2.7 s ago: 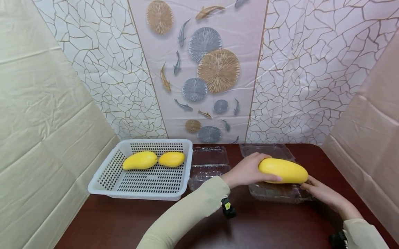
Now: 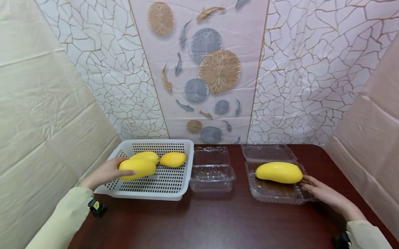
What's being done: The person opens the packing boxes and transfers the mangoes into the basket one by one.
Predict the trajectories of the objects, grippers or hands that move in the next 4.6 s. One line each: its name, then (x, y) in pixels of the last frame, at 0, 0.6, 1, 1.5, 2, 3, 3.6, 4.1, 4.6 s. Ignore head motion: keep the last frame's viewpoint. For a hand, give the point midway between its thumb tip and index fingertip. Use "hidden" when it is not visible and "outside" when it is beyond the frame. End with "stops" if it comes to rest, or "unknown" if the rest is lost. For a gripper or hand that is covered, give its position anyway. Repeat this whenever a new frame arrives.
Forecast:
yellow mango: (137, 169) (141, 177) (140, 178) (138, 177) (138, 176) (137, 179) stops
left hand: (139, 165) (142, 172) (139, 177) (136, 179) (135, 177) (141, 174) (141, 174) (145, 171) (162, 161)

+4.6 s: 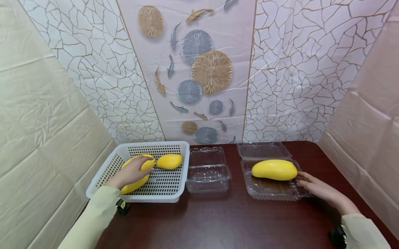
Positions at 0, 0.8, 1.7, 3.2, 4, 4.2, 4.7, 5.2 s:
yellow mango: (274, 169) (274, 169) (274, 169) (279, 173) (283, 177) (283, 177) (283, 176) (287, 172)
left hand: (158, 163) (196, 150) (239, 153) (274, 174) (280, 180) (280, 180) (282, 179) (285, 174)

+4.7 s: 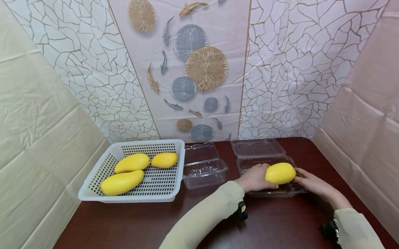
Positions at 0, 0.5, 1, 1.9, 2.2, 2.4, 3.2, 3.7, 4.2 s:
yellow mango: (278, 173) (282, 169) (273, 163) (227, 146) (204, 147) (193, 148) (160, 158) (160, 172) (160, 177)
left hand: (277, 176) (280, 171) (270, 165) (227, 147) (205, 149) (194, 149) (162, 161) (161, 174) (162, 179)

